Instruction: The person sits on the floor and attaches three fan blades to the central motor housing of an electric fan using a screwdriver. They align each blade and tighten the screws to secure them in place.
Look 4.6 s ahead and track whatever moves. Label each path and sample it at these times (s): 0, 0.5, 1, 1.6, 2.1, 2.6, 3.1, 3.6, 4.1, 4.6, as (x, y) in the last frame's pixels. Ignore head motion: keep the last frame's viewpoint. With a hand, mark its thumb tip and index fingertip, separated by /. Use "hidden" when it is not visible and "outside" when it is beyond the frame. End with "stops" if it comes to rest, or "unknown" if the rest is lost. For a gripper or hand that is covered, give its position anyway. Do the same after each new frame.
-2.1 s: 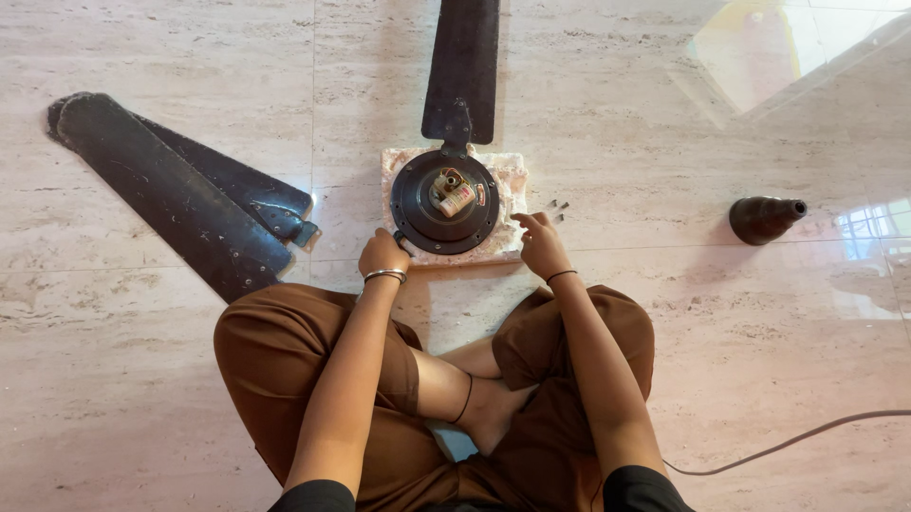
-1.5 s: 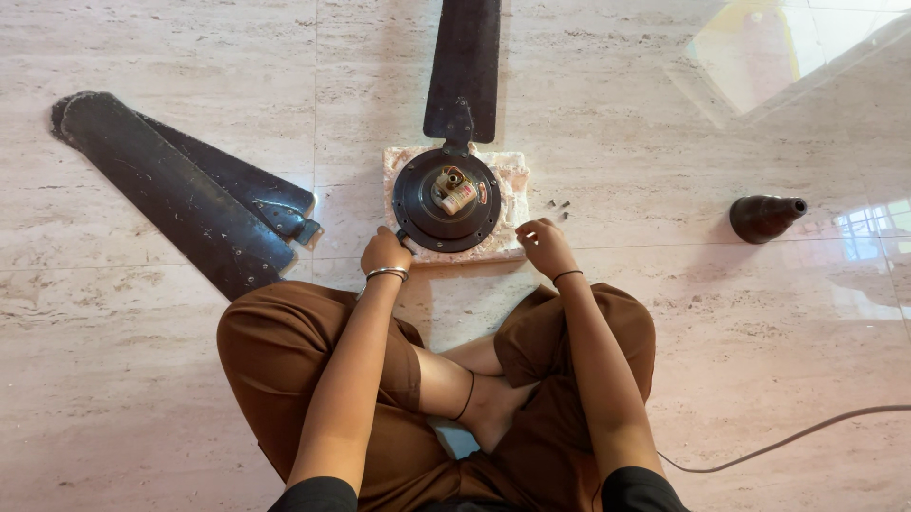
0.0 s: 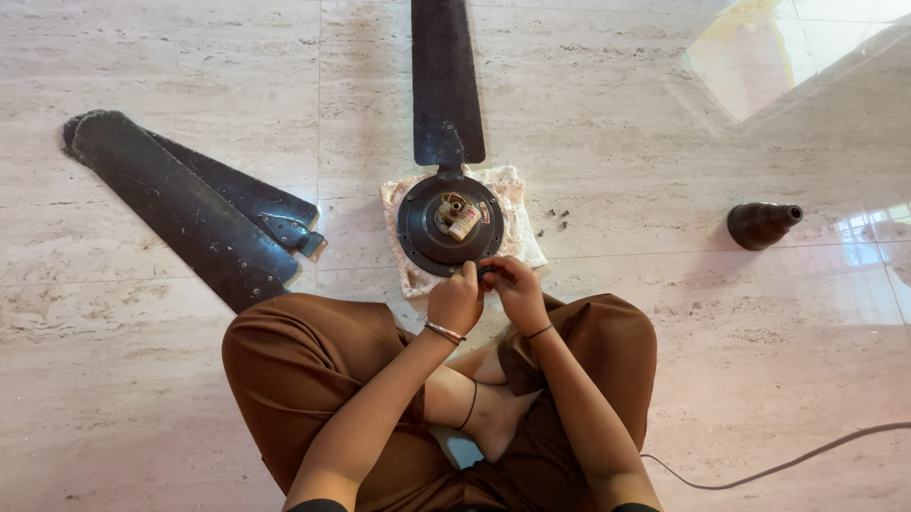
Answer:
black-handled screwdriver: (484, 272) (527, 258) (518, 241) (513, 252) (527, 248) (643, 249) (593, 220) (570, 219) (553, 214) (520, 248)
left hand: (480, 280)/(470, 276) (500, 289)/(490, 292) (499, 284)/(488, 280) (498, 284)/(487, 281) (501, 273)/(487, 278) (483, 283)/(480, 288) (482, 295)/(486, 286) (482, 290)/(484, 289) (483, 286)/(486, 286) (370, 247)/(361, 253)
right hand: (490, 275)/(486, 263) (539, 244)/(541, 228) (507, 256)/(512, 225) (495, 273)/(498, 254) (508, 265)/(512, 245) (621, 250)/(629, 242) (576, 225)/(582, 227) (567, 229)/(575, 232) (543, 227)/(541, 225) (511, 258)/(508, 258)

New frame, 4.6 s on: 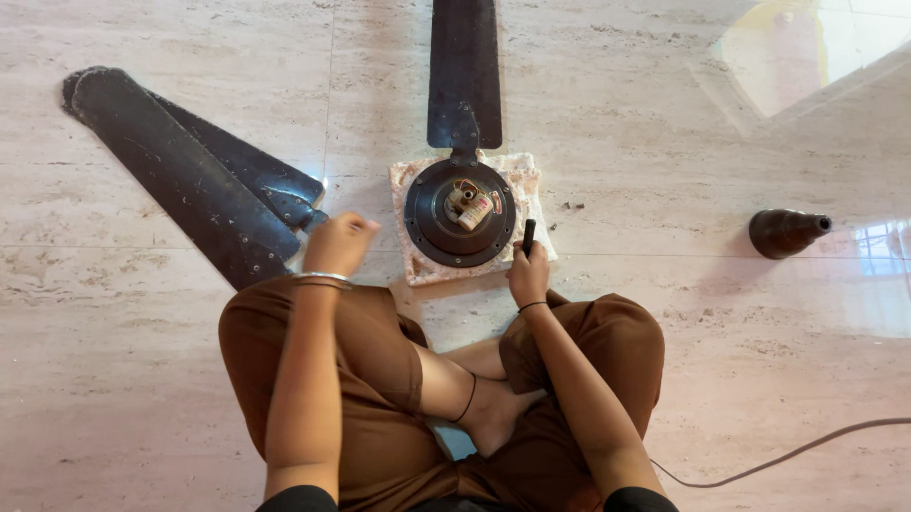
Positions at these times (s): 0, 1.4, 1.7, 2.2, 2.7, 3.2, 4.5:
black-handled screwdriver: (528, 239) (518, 246) (520, 247) (519, 247) (517, 247) (517, 246) (461, 302)
dark scratched fan blade: (179, 178) (179, 178) (179, 178) (174, 158) (173, 158) (175, 156) (191, 62)
left hand: (375, 227)/(365, 233) (262, 217)/(211, 215) (255, 209)/(191, 243) (279, 198)/(203, 225) (278, 204)/(188, 222) (270, 199)/(185, 232) (218, 176)/(230, 182)
right hand: (518, 248)/(515, 248) (512, 250)/(512, 249) (513, 250)/(513, 248) (513, 250)/(513, 249) (511, 250)/(512, 249) (513, 252)/(513, 249) (472, 306)/(464, 299)

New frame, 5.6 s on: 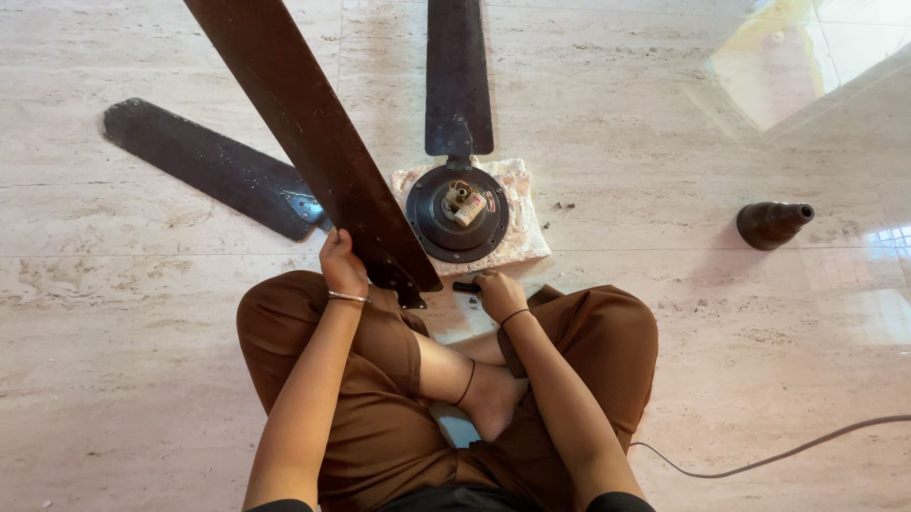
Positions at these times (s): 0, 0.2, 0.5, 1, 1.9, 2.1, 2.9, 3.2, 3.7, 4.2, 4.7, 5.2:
black fan motor housing with one blade: (457, 212) (457, 212) (457, 212) (457, 212) (457, 212) (457, 212) (477, 201) stops
white square foam block: (515, 185) (515, 185) (515, 185) (515, 185) (515, 185) (515, 185) (532, 175) (530, 175) (523, 170) (507, 160) (492, 153) (490, 148)
black-handled screwdriver: (468, 287) (469, 284) hidden hidden (488, 285) stops
dark scratched fan blade: (316, 128) (324, 125) (422, 132) (586, 146) (683, 200) (677, 213) (542, 240) (572, 237) (567, 231) (592, 224) (690, 232) (653, 218)
left hand: (344, 229)/(350, 213) (351, 231)/(356, 215) (394, 234)/(395, 239) (395, 239)/(387, 233) (414, 194)/(395, 171) (420, 188)/(414, 167) (427, 189)/(427, 165) (427, 193)/(426, 168) (421, 200)/(416, 176) (415, 208)/(401, 189) (414, 213)/(395, 194) (422, 230)/(404, 206)
right hand: (481, 291)/(476, 284) (473, 292)/(475, 284) (477, 299)/(477, 247) (512, 274)/(512, 264) (623, 245)/(625, 237) (628, 253)/(629, 244) (525, 270)/(514, 263) (511, 273)/(517, 265) (509, 268)/(517, 251) (539, 251)/(541, 245) (634, 239)/(636, 245) (606, 226)/(606, 231)

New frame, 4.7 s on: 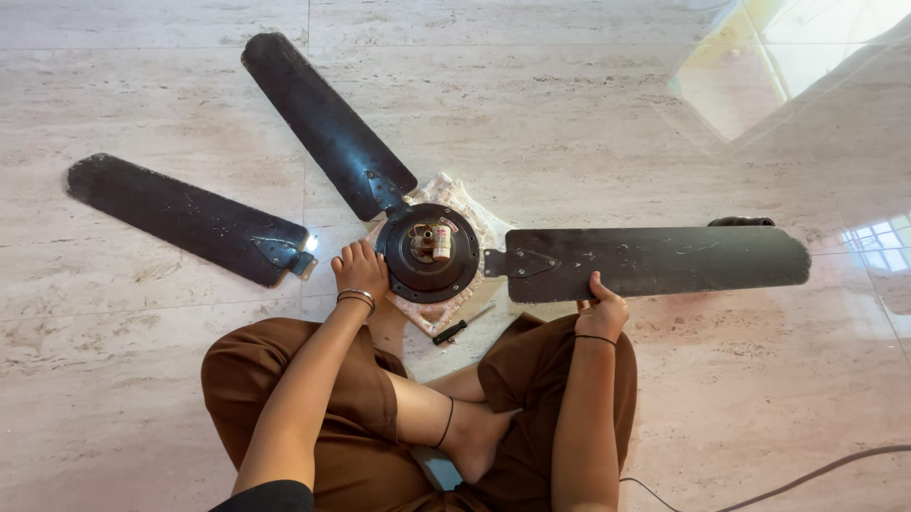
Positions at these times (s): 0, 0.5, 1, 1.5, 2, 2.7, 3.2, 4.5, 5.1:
dark scratched fan blade: (648, 263) (615, 248) (601, 230) (599, 195) (564, 145) (533, 142) (554, 173) (604, 221) (591, 228)
left hand: (381, 256)/(361, 238) (390, 273)/(370, 251) (445, 320)/(440, 314) (454, 273)/(471, 263) (454, 262)/(455, 226) (428, 260)/(430, 227) (449, 269)/(451, 235) (475, 329)/(477, 320) (476, 331)/(479, 324)
right hand: (598, 271)/(601, 276) (572, 258)/(574, 262) (566, 246)/(566, 248) (592, 227)/(592, 229) (586, 219)/(567, 210) (550, 244)/(546, 243) (588, 252)/(588, 245) (549, 249)/(554, 244) (548, 246)/(542, 247)

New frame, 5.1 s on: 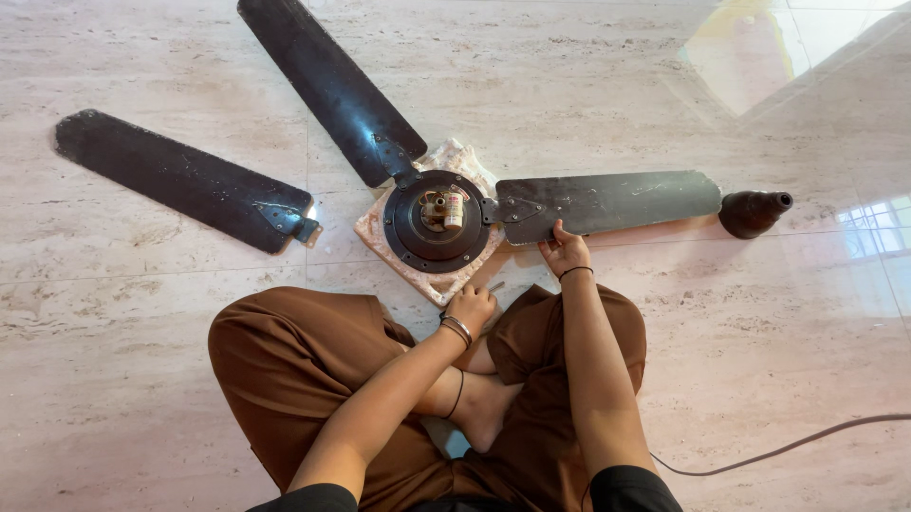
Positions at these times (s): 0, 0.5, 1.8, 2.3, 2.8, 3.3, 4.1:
left hand: (483, 307)/(485, 299) (482, 307)/(486, 301) (484, 314)/(492, 305) (487, 310)/(497, 293) (467, 283)/(466, 254) (451, 281)/(448, 279) (448, 288)/(452, 289)
right hand: (559, 221)/(552, 222) (554, 223)/(549, 226) (589, 241)/(594, 235) (592, 238)/(589, 238) (585, 245)/(592, 245) (570, 255)/(570, 259) (530, 262)/(526, 257)

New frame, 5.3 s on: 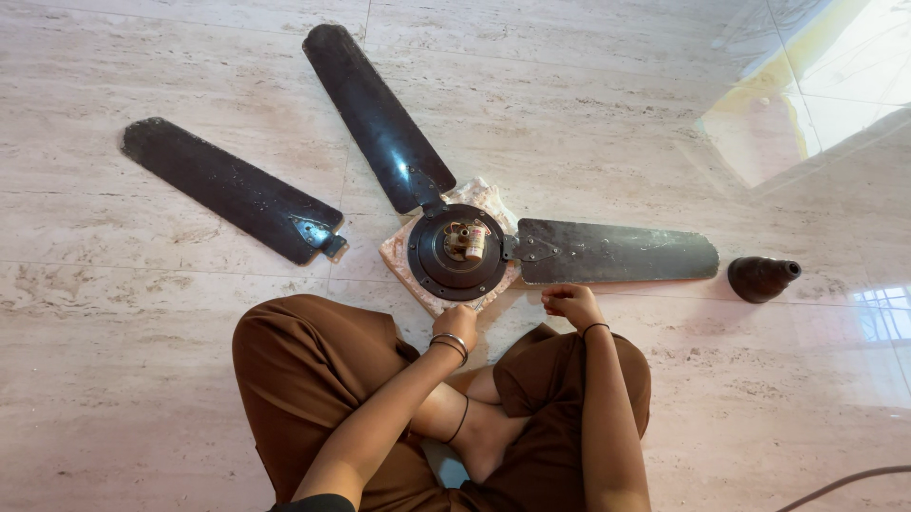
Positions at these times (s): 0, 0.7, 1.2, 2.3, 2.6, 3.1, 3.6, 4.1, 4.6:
left hand: (464, 327)/(467, 322) (464, 331)/(466, 328) (463, 333)/(466, 330) (483, 300)/(477, 311) (488, 291)/(489, 298) stops
right hand: (546, 297)/(545, 294) (549, 295)/(549, 293) (550, 293)/(555, 296) (507, 275)/(504, 263) (496, 283)/(493, 272) (492, 288)/(489, 280) (494, 291)/(492, 284) stops

